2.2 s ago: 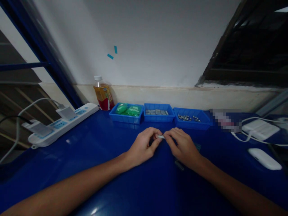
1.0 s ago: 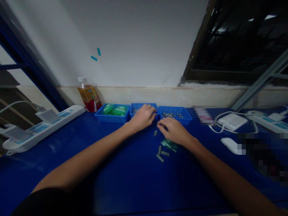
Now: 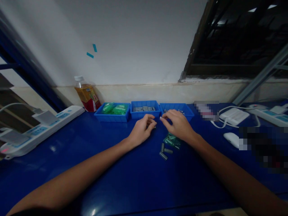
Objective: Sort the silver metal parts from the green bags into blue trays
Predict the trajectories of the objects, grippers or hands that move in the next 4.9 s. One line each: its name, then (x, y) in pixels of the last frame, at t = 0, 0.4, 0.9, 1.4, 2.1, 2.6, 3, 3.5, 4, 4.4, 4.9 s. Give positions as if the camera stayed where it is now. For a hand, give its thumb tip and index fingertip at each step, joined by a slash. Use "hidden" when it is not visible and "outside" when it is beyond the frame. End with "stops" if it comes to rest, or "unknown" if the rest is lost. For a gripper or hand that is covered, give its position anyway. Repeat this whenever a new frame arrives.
silver metal sleeve: (162, 147) (162, 147) (162, 147) (157, 139) (159, 119) hidden hidden hidden hidden hidden hidden
silver metal sleeve: (168, 151) (168, 151) (168, 151) (168, 151) (168, 151) (158, 128) (152, 115) hidden hidden hidden hidden
silver metal sleeve: (163, 156) (163, 156) (163, 156) (163, 156) (163, 156) (163, 156) (163, 156) (164, 145) (149, 111) (148, 107) (148, 107)
left hand: (156, 124)/(156, 119) (156, 125)/(157, 128) (162, 136)/(164, 133) (153, 134)/(160, 135) (155, 127)/(153, 129) (157, 137)/(156, 136) (149, 122)/(148, 121) (165, 146)/(163, 144) (146, 123)/(146, 121) (147, 127)/(150, 118) (150, 124)/(150, 110)
right hand: (162, 119)/(163, 120) (158, 125)/(156, 121) (171, 112)/(174, 111) (158, 123)/(158, 123) (160, 122)/(160, 121) (152, 119)/(151, 116) (153, 116)/(152, 115) (161, 121)/(159, 122) (149, 113)/(150, 113) (158, 119)/(164, 112) (170, 141)/(168, 128)

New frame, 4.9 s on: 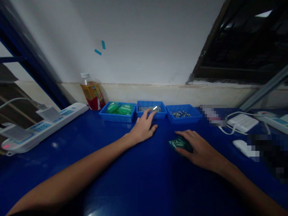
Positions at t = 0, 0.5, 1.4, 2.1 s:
small green plastic bag: (180, 144) (164, 127) (169, 126) (167, 125)
left hand: (156, 126)/(157, 112) (159, 127)/(160, 126) (164, 129)/(162, 129) (158, 125)/(161, 126)
right hand: (177, 146)/(175, 132) (161, 127)/(163, 127) (167, 127)/(169, 125) (169, 126)/(170, 122)

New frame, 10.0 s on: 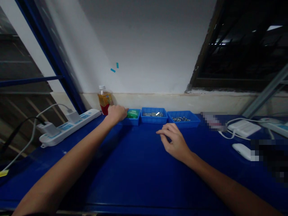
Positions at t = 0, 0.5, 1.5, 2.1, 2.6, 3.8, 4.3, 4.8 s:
blue plastic tray: (130, 119) (130, 119) (130, 120) (130, 120) (127, 123) (127, 119) (110, 121) (110, 126)
pile of green plastic bags: (132, 114) (132, 114) (131, 116) (129, 117) (126, 120) hidden hidden hidden
left hand: (128, 110)/(122, 113) (135, 109)/(125, 110) (135, 121)/(134, 118) (133, 122)/(132, 118) (133, 129)/(133, 122) (121, 117)/(125, 113) (109, 119)/(117, 119) unknown
right hand: (162, 135)/(156, 135) (157, 138)/(152, 139) (154, 143)/(151, 144) (152, 147)/(150, 146) (146, 141)/(146, 135) (122, 134)/(123, 128) (103, 137)/(102, 131) (114, 133)/(113, 127)

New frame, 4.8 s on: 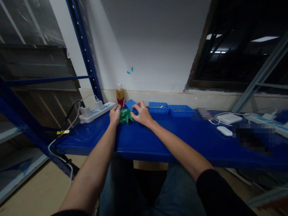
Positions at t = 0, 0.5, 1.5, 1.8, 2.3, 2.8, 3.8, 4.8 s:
blue plastic tray: (158, 108) (158, 108) (158, 108) (158, 108) (156, 109) (157, 111) (142, 111) (129, 110)
pile of green plastic bags: hidden (131, 117) (128, 120) (127, 119) (125, 122) stops
pile of silver metal sleeves: (158, 107) (158, 107) (158, 107) (158, 107) (152, 109) (154, 112) (142, 112) hidden
right hand: (133, 113)/(132, 109) (137, 103)/(136, 101) (142, 99)/(144, 99) (145, 99)/(147, 98) (155, 114)/(154, 112) (155, 116)/(155, 112) (147, 107)/(148, 105) (133, 116)/(135, 108)

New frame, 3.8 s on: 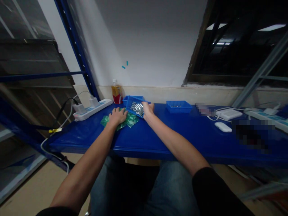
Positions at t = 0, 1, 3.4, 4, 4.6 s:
blue plastic tray: (137, 108) (122, 108) (152, 104) stops
blue plastic tray: (179, 107) (179, 107) hidden (148, 95) (131, 103)
pile of silver metal sleeves: (138, 109) hidden (130, 118) stops
pile of small silver screws: (177, 106) (177, 106) hidden (144, 99) (131, 109)
left hand: (128, 110)/(125, 108) (125, 110)/(126, 112) (132, 109)/(130, 109) (126, 106)/(126, 108) (122, 102)/(123, 105)
right hand: (142, 104)/(143, 102) (128, 113)/(130, 105) unknown

